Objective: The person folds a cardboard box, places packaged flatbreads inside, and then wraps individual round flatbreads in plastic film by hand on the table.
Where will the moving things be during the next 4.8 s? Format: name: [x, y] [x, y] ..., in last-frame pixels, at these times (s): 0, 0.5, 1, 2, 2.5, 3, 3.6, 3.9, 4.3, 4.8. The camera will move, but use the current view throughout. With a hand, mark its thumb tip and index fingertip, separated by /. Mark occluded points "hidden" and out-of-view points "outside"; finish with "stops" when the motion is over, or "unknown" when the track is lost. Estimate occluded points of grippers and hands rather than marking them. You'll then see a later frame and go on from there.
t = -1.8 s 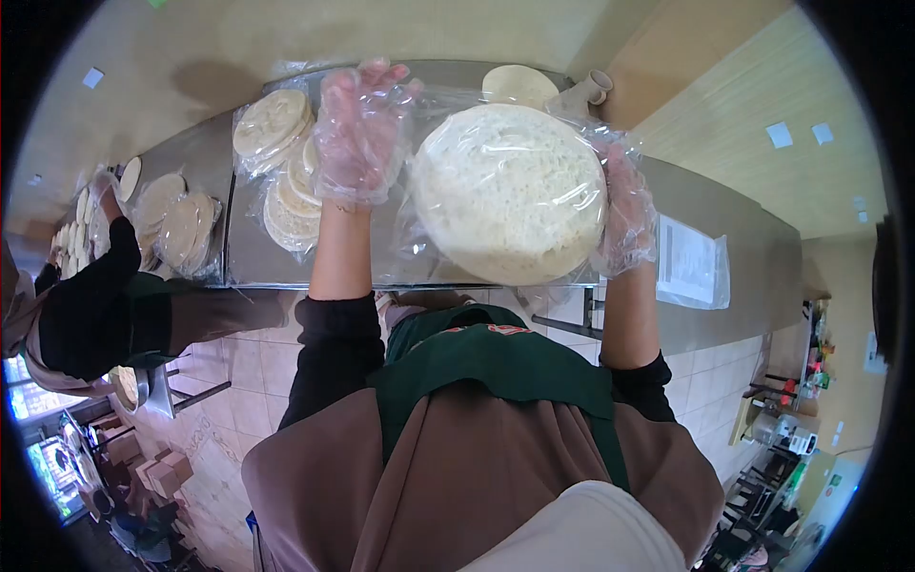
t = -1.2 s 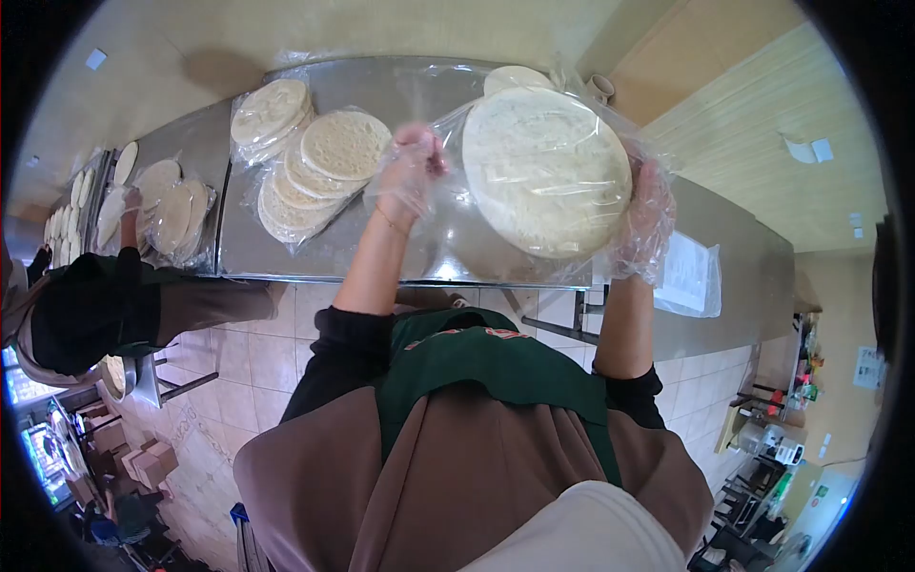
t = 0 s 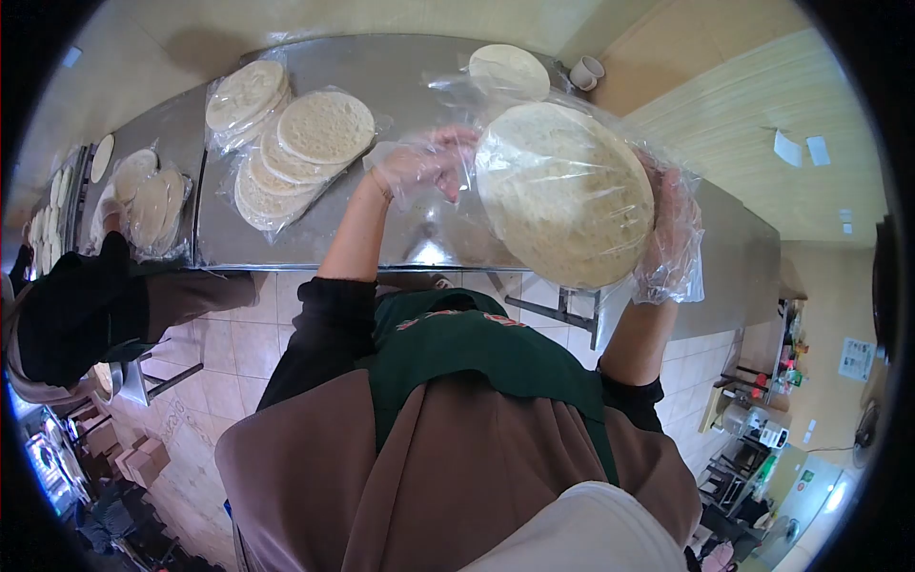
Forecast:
round flatbread: [565, 194] [566, 266] [538, 234] [528, 237] [517, 240] stops
round flatbread: [326, 127] [326, 127] [326, 127] [326, 127] [330, 126] [333, 128] [356, 138] [369, 139] [359, 133] [368, 163]
bunch of clear plastic bags: [629, 164] [609, 250] [654, 271] [674, 283] [607, 154] [501, 133] [508, 154] [508, 144] [504, 128] [422, 98]
left hand: [471, 156]/[479, 144] [502, 260]/[512, 234] [499, 237]/[507, 236] [512, 254]/[523, 209] [303, 120]/[271, 106] [306, 124]/[288, 108] [317, 119]/[308, 113] [348, 124]/[336, 124] [326, 114]/[315, 95] [299, 130]/[296, 103]
right hand: [679, 167]/[637, 155] [659, 232]/[627, 227] [730, 282]/[710, 270] [754, 328]/[741, 308] [688, 190]/[676, 173] [561, 134]/[553, 133] [566, 136]/[567, 139] [562, 133]/[554, 129] [551, 110]/[547, 105] [442, 69]/[412, 78]

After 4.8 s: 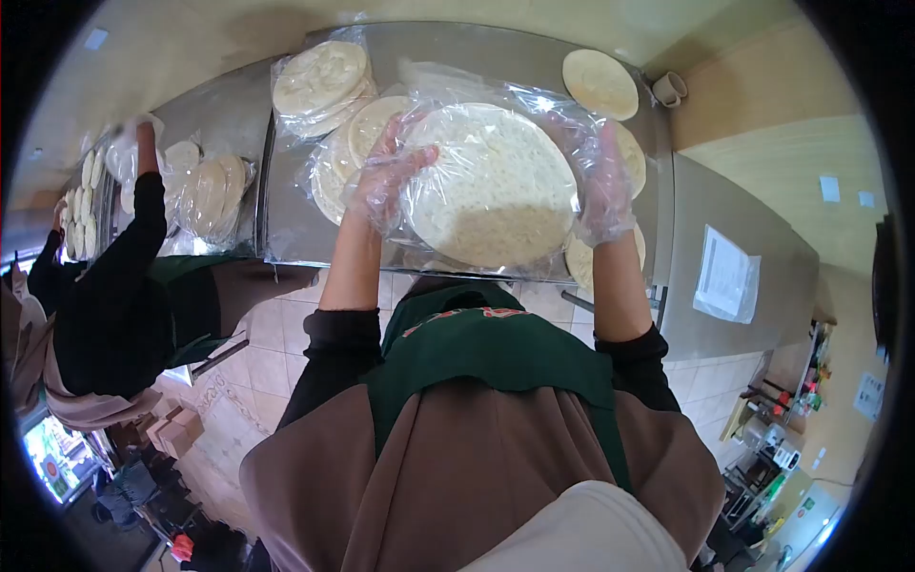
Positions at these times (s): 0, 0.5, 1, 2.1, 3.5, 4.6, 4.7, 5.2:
round flatbread: [489, 184] [410, 198] [353, 201] [389, 188] [543, 205] [604, 187] [613, 204] [678, 257]
bunch of clear plastic bags: [572, 143] [492, 135] [435, 112] [485, 99] [643, 139] [689, 164] [701, 173] [738, 205]
left hand: [438, 152]/[422, 114] [366, 153]/[348, 100] [308, 144]/[308, 132] [335, 126]/[330, 124] [485, 112]/[484, 103] [459, 123]/[463, 117] [458, 112]/[463, 110] [537, 134]/[536, 141]
right hand: [600, 122]/[558, 115] [502, 123]/[495, 115] [461, 95]/[449, 103] [502, 89]/[482, 92] [659, 128]/[622, 127] [728, 177]/[691, 149] [739, 190]/[700, 161] [782, 242]/[748, 212]

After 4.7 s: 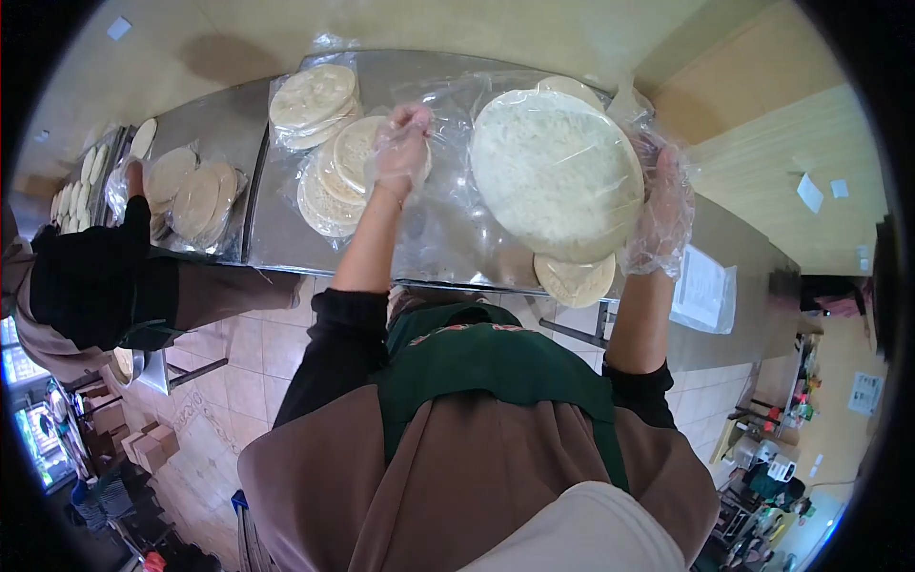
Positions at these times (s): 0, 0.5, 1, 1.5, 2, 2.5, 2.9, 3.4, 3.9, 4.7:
round flatbread: [556, 176] [611, 211] [645, 249] [659, 261] [645, 234] [560, 217] [492, 148] [446, 47] [487, 87] [497, 73]
bunch of clear plastic bags: [636, 140] [676, 164] [723, 231] [753, 265] [753, 277] [720, 287] [707, 285] [688, 237] [702, 231] [694, 239]
left hand: [426, 116]/[431, 115] [492, 129]/[493, 138] [576, 198]/[589, 178] [609, 225]/[612, 196] [581, 195]/[594, 185] [532, 197]/[549, 199] [462, 143]/[471, 140] [443, 55]/[439, 49] [484, 108]/[458, 101] [413, 125]/[401, 102]
right hand: [673, 147]/[636, 132] [726, 188]/[689, 172] [751, 250]/[737, 233] [778, 273]/[748, 254] [787, 297]/[766, 273] [765, 290]/[740, 275] [768, 305]/[749, 286] [764, 267]/[749, 255] [768, 269]/[751, 260] [772, 272]/[755, 253]

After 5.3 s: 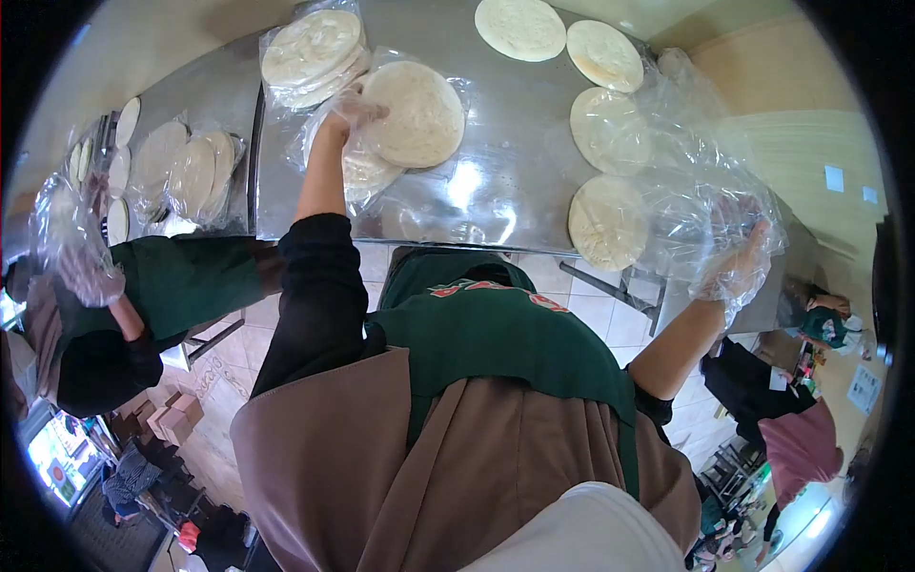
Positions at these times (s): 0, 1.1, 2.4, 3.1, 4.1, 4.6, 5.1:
round flatbread: [410, 114] [633, 213] [699, 402] [656, 454] [676, 475] [682, 458] [684, 473]
bunch of clear plastic bags: [693, 186] [695, 259] [699, 424] [653, 483] [663, 492] [704, 500] [691, 496]
left hand: [387, 110]/[367, 88] [593, 187]/[597, 136] [746, 367]/[755, 359] [704, 414]/[713, 423] [741, 432]/[744, 419] [694, 404]/[710, 372] [718, 347]/[715, 343]
right hand: [767, 222]/[748, 207] [719, 234]/[704, 204] [731, 419]/[717, 393] [680, 488]/[672, 467] [681, 508]/[672, 486] [688, 516]/[694, 495] [688, 519]/[687, 497]

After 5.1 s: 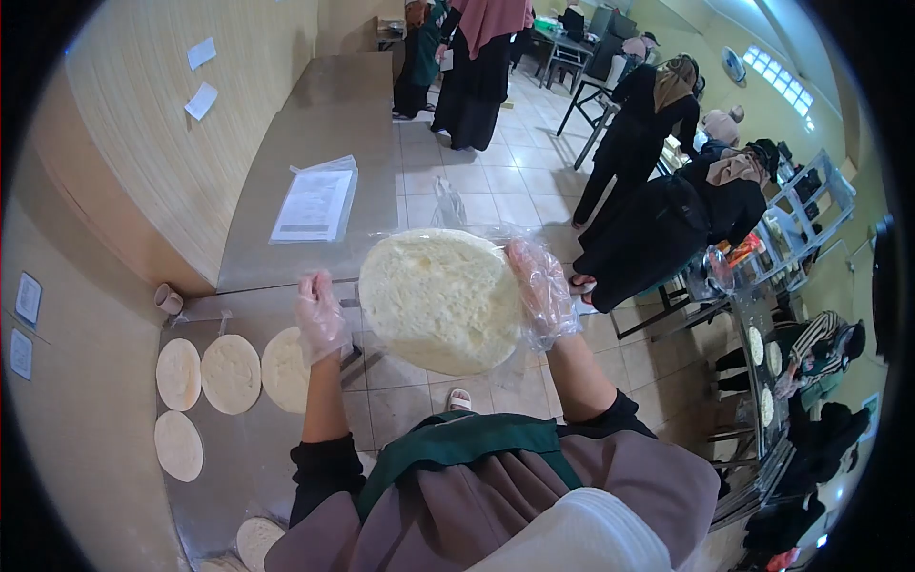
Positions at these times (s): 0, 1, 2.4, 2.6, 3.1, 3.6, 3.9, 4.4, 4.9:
round flatbread: [440, 300] [472, 342] [209, 442] [207, 465] [225, 469] [234, 449] stops
round flatbread: [259, 541] [259, 541] [259, 541] [259, 541] [259, 541] [279, 569] [286, 565] [291, 570] [326, 506]
bunch of clear plastic bags: [479, 257] [520, 271] [439, 276] [402, 290] [339, 322] [320, 345] [309, 370] [295, 371] [305, 430]
left hand: [325, 276]/[324, 279] [399, 343]/[394, 306] [211, 452]/[206, 454] [236, 472]/[212, 462] [262, 478]/[240, 468] outside outside outside [357, 547]/[318, 537]
right hand: [513, 243]/[489, 253] [529, 290]/[498, 293] [508, 205]/[488, 203] [446, 215]/[430, 215] [366, 240]/[362, 241] [344, 257]/[348, 248] [305, 284]/[311, 270] [271, 321]/[264, 303] [255, 396]/[258, 420]

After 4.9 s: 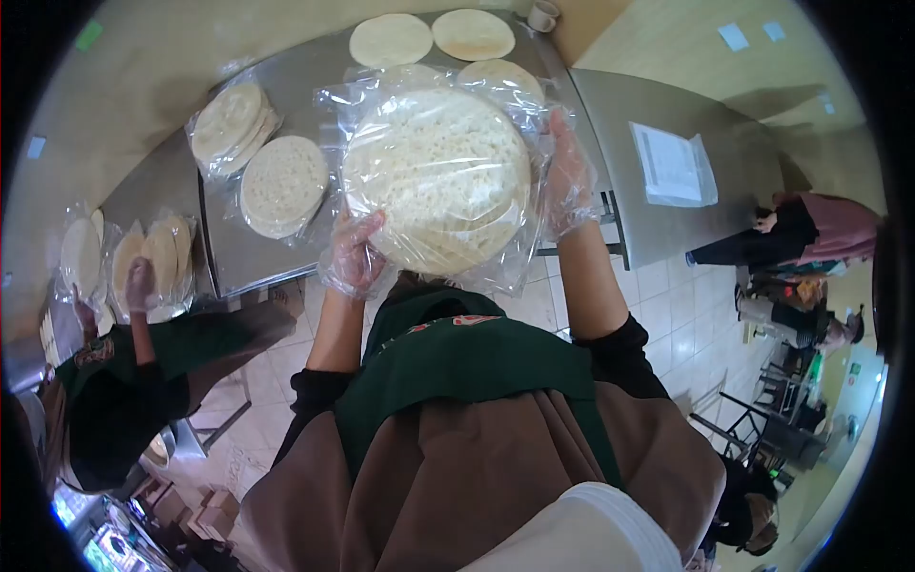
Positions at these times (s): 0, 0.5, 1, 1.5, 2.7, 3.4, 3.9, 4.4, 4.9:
round flatbread: [436, 180] [508, 221] [490, 249] [473, 235] [550, 257] [526, 263] [499, 250] [495, 198] [331, 44]
bunch of clear plastic bags: [522, 157] [590, 231] [588, 299] [559, 294] [629, 332] [613, 328] [574, 282] [597, 261] [610, 250]
left hand: [382, 217]/[374, 177] [436, 221]/[422, 157] [421, 135]/[427, 115] [351, 83]/[385, 77] [502, 117]/[489, 111] [476, 209]/[500, 181] [464, 193]/[479, 175] [448, 169]/[464, 173] [322, 70]/[320, 50]
right hand: [560, 109]/[516, 111] [598, 218]/[592, 184] [616, 255]/[583, 225] [606, 253]/[573, 226] [681, 317]/[643, 277] [656, 315]/[624, 282] [613, 258]/[592, 237] [681, 249]/[676, 247] [697, 263]/[681, 252]

